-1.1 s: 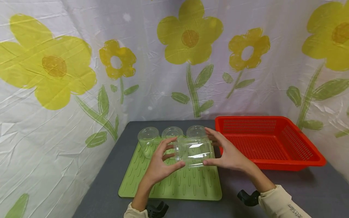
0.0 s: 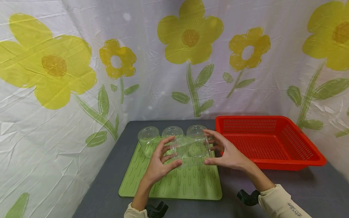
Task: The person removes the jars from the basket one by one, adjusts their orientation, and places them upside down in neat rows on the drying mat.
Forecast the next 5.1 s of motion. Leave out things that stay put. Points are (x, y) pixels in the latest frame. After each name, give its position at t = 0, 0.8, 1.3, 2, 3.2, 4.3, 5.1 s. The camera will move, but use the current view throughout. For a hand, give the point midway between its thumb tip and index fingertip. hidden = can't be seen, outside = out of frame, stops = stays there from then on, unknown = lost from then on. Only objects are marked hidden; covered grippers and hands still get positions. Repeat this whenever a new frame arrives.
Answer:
clear plastic jar: (191, 150) (194, 150) (195, 152) (195, 151) (193, 152) (189, 155) (172, 159)
left hand: (174, 148) (182, 150) (189, 154) (189, 154) (184, 151) (138, 144) (134, 164)
right hand: (200, 144) (196, 146) (194, 149) (192, 148) (194, 145) (191, 148) (171, 152)

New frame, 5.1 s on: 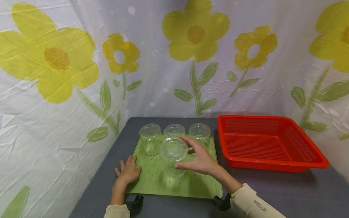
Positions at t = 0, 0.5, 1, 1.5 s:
clear plastic jar: (174, 157) (161, 158) (153, 159) hidden
right hand: (173, 150) (161, 151) (151, 151) unknown

